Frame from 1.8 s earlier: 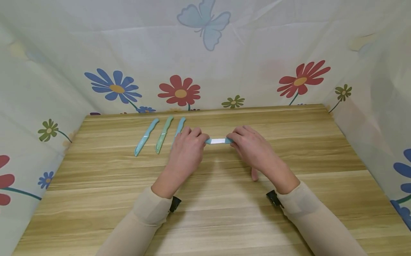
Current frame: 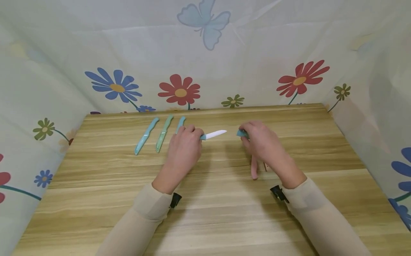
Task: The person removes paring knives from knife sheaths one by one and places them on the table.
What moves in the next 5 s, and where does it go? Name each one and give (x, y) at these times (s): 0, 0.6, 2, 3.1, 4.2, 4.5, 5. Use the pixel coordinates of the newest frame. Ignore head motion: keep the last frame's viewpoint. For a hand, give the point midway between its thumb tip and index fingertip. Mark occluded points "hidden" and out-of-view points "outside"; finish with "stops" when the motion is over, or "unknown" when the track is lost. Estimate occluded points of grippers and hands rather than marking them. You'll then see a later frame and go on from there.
blue-handled paring knife: (205, 137) (216, 140) (241, 146) (239, 155) (242, 152) stops
blue knife sheath: (243, 133) (248, 139) (249, 165) (248, 164) hidden hidden (254, 156)
left hand: (197, 136) (208, 142) (234, 152) (231, 153) (184, 127) (179, 122) (178, 121)
right hand: (236, 135) (238, 138) (242, 154) (240, 145) (217, 140) (210, 142) (206, 146)

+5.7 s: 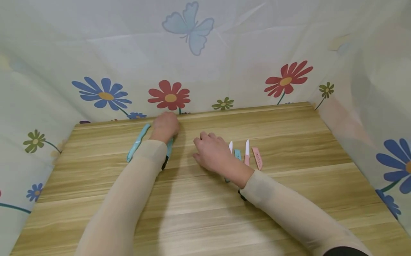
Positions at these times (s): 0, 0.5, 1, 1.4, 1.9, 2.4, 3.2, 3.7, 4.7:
blue-handled paring knife: (173, 137) (175, 138) (177, 139) (179, 137) (185, 131) (191, 127) (196, 132) (198, 136) (197, 135)
blue knife sheath: (170, 149) (180, 148) (181, 147) (183, 144) (191, 138) (199, 132) (209, 134) (213, 137) (215, 137)
left hand: (170, 128) (169, 125) (168, 124) (171, 128) (175, 116) (173, 112) (177, 127) (180, 134) (183, 135)
right hand: (192, 149) (186, 153) (184, 154) (187, 152) (193, 144) (200, 138) (210, 136) (213, 137) (214, 139)

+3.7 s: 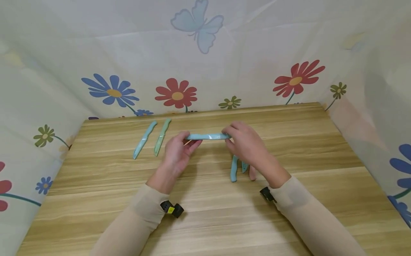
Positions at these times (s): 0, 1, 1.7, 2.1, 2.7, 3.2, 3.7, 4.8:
blue-handled paring knife: (207, 137) (210, 138) (210, 138) (210, 139) (211, 143) stops
blue knife sheath: (220, 137) (222, 137) (221, 137) (221, 138) (221, 143) stops
left hand: (187, 133) (189, 134) (202, 138) (201, 140) (202, 144) stops
right hand: (220, 137) (221, 139) (221, 139) (220, 139) (216, 142) stops

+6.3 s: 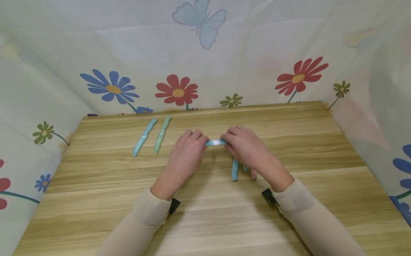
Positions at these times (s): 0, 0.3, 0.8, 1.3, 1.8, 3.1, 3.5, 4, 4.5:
blue-handled paring knife: (212, 143) (211, 143) (210, 142) (209, 141) (208, 141) (206, 140) (205, 140) (204, 140) (201, 140)
blue knife sheath: (223, 142) (223, 142) (224, 141) (226, 140) (227, 139) (228, 138) (229, 138) (230, 137) (233, 136)
left hand: (203, 144) (202, 143) (201, 143) (200, 143) (199, 142) (198, 140) (197, 140) (195, 140) (191, 141)
right hand: (218, 143) (219, 143) (220, 142) (221, 141) (222, 140) (224, 139) (224, 139) (226, 138) (229, 137)

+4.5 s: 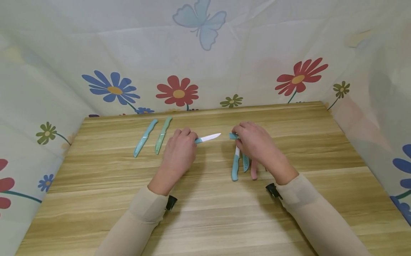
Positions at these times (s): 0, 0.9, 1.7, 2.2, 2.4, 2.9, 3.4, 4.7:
blue-handled paring knife: (201, 140) (207, 145) (217, 149) (218, 147) (217, 147) (216, 160) stops
blue knife sheath: (234, 136) (230, 142) (228, 163) (228, 166) (228, 166) (228, 166) (227, 164) (228, 170)
left hand: (192, 141) (198, 148) (210, 153) (212, 157) (213, 157) (212, 156) (212, 155) (174, 128)
right hand: (229, 138) (223, 140) (223, 154) (223, 152) (222, 152) (222, 151) (222, 151) (211, 145)

